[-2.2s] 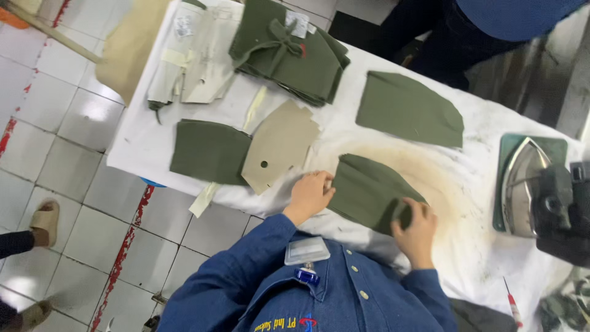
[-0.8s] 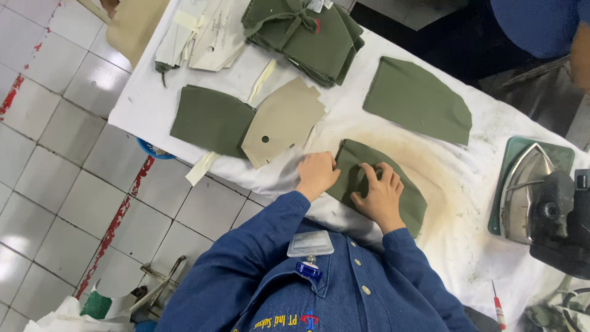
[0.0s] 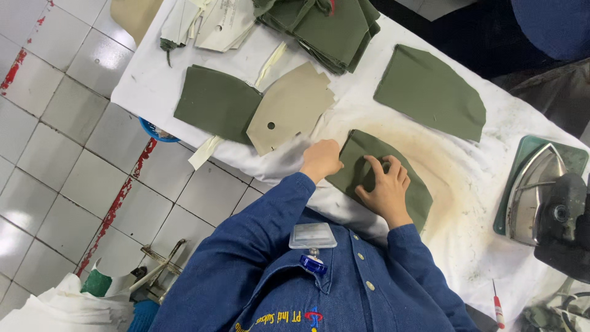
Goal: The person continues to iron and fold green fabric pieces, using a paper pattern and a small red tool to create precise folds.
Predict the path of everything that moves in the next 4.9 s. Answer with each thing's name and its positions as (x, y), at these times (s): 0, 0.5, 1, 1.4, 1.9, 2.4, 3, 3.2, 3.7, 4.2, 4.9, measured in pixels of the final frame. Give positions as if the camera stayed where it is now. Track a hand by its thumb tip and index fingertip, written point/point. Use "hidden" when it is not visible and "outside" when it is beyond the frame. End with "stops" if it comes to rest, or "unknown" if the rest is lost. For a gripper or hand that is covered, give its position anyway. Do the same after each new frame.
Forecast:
green fabric piece with red mark: (381, 179) (380, 178) (386, 181) (387, 180) (385, 181) (384, 182) (380, 172) (377, 173) (398, 183) stops
paper pattern with hole: (289, 108) (289, 108) (289, 108) (289, 108) (289, 108) (289, 108) (289, 108) (291, 107) (357, 118) (390, 182) (391, 181)
left hand: (340, 164)/(332, 162) (340, 166)/(330, 161) (341, 167)/(334, 167) (340, 167)/(336, 166) (340, 169)/(335, 167) (342, 164)/(336, 163) (341, 168)/(345, 156) (313, 148)/(305, 111) (340, 143)/(353, 149) (341, 171)/(339, 157) (348, 175)/(348, 158)
right hand: (360, 194)/(368, 163) (376, 193)/(386, 167) (421, 242)/(420, 230) (411, 241)/(420, 227) (409, 238)/(414, 232) (414, 206)/(423, 204) (398, 204)/(402, 180) (410, 202)/(415, 180) (397, 203)/(395, 190) (421, 218)/(442, 201) (413, 223)/(431, 216)

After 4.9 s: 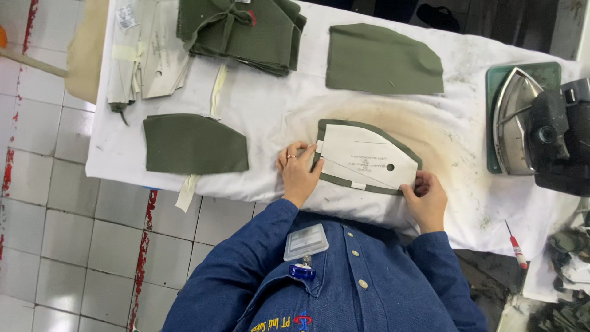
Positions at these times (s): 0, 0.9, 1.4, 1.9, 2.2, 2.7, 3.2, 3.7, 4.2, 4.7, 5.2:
small red-handled tool: (516, 246) (516, 246) (516, 246) (516, 246) (516, 246) (509, 240) (405, 199) (412, 201) (418, 202) (323, 163) (327, 158)
left hand: (322, 168)/(316, 152) (321, 171)/(315, 153) (322, 171)/(315, 153) (328, 165)/(333, 147) (388, 181)/(376, 143) (388, 182)/(372, 143) (394, 186)/(373, 144) (393, 187)/(374, 145) (388, 186)/(367, 147) (376, 175)/(366, 148) (371, 153)/(350, 137)
right hand: (403, 191)/(417, 178) (407, 190)/(414, 178) (408, 190)/(420, 170) (407, 189)/(405, 173) (409, 187)/(407, 175) (506, 242)/(503, 234) (409, 213)/(404, 202) (403, 195)/(400, 199) (421, 206)/(422, 208) (333, 172)/(330, 160) (345, 170)/(345, 151)

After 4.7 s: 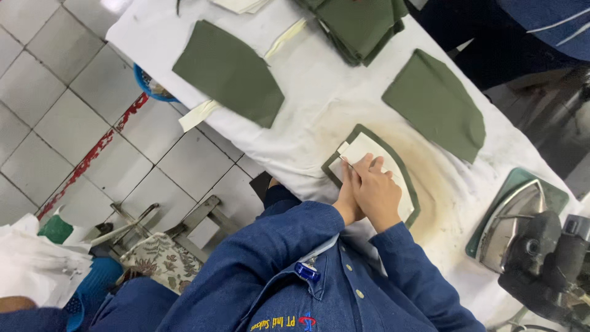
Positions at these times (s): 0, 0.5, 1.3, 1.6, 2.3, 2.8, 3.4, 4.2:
small red-handled tool: (349, 166) (342, 163) hidden hidden hidden hidden hidden (437, 323)
left hand: (381, 204)/(387, 176) (388, 183)/(377, 158) (376, 199)/(388, 181) (388, 175)/(374, 158) (373, 201)/(383, 171) (382, 212)/(390, 179) (378, 211)/(389, 186) (377, 202)/(389, 191)
right hand: (355, 180)/(356, 168) (352, 184)/(361, 167) (341, 182)/(339, 180) (342, 176)/(340, 174) (386, 188)/(380, 187) (359, 167)/(351, 167) (446, 323)/(440, 312) (399, 205)/(407, 197)

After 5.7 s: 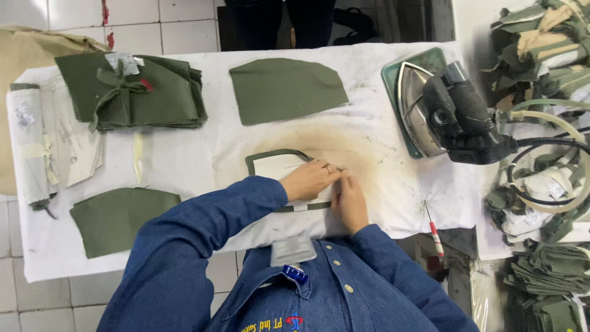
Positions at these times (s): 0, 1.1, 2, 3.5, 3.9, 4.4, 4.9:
steam iron with black handle: (445, 113) (393, 176) (375, 193) (370, 201) (370, 188) (350, 174) (335, 161)
left hand: (325, 185)/(338, 179) (322, 190)/(338, 179) (292, 216)/(290, 198) (302, 172)/(302, 170) (308, 172)/(310, 171) (295, 164)/(295, 142) (286, 175)/(290, 173)
right hand: (337, 199)/(339, 178) (379, 161)/(409, 170) (370, 190)/(387, 185) (370, 204)/(386, 196) (373, 184)/(385, 179) (350, 175)/(363, 162) (332, 162)/(341, 143)

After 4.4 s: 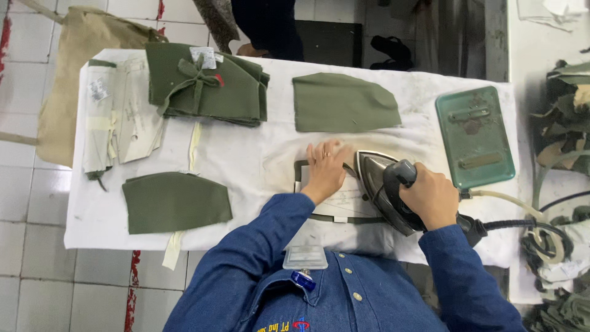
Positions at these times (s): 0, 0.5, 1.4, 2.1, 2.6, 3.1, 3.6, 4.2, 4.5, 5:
steam iron with black handle: (395, 192) (380, 177) (364, 168) (342, 167) (339, 166) (338, 173) (335, 172) (337, 175) (337, 172) (387, 162)
left hand: (342, 174)/(348, 153) (336, 183)/(340, 182) (312, 169)/(313, 164) (302, 183)/(300, 179) (241, 221)/(239, 211) (244, 220)/(244, 212) (239, 221)/(238, 211) (238, 224)/(238, 215) (252, 214)/(252, 204) (295, 200)/(299, 191)
right hand: (404, 192)/(418, 181) (388, 177)/(398, 160) (365, 165)/(375, 152) (338, 172)/(345, 154) (336, 169)/(343, 152) (339, 180)/(339, 161) (337, 176)/(338, 158) (343, 178)/(339, 162) (340, 175)/(337, 159) (404, 158)/(407, 141)

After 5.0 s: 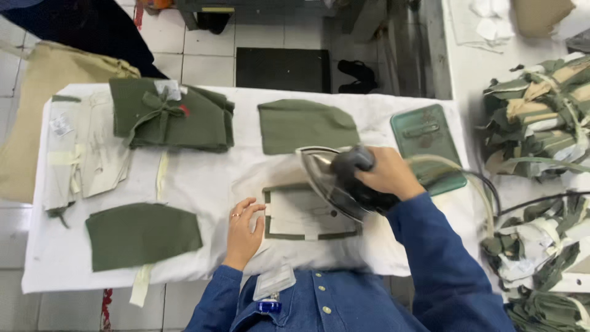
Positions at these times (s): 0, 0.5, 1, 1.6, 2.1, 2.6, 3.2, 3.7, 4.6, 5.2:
green fabric piece with red mark: (311, 212) (311, 212) (307, 215) (344, 208) (260, 238) (183, 250) (142, 243) stops
paper pattern with hole: (310, 213) (307, 213) (302, 221) (259, 255) (159, 286) (159, 286) (159, 286) (159, 286) (159, 286) hidden
steam iron with black handle: (346, 180) (434, 153) (424, 152) stops
plain green fabric piece: (306, 126) (306, 126) (306, 126) (306, 126) (306, 126) (306, 126) (306, 126) (306, 126) (305, 130) (314, 193)
left hand: (261, 223)/(264, 214) (270, 224)/(266, 226) (276, 232)/(264, 235) (239, 260)/(231, 258) (230, 262)/(228, 263) (128, 278)/(122, 284) (87, 260)/(70, 255) (72, 272)/(48, 274) (279, 125)/(278, 118) (265, 184)/(259, 179)
right hand: (357, 176)/(360, 159) (440, 148)/(448, 143) (355, 213)/(354, 208) (358, 194)/(354, 177) (272, 203)/(268, 186) (225, 210)/(228, 204) (182, 218)/(179, 209) (224, 212)/(225, 204) (335, 140)/(344, 110) (360, 189)/(363, 169)

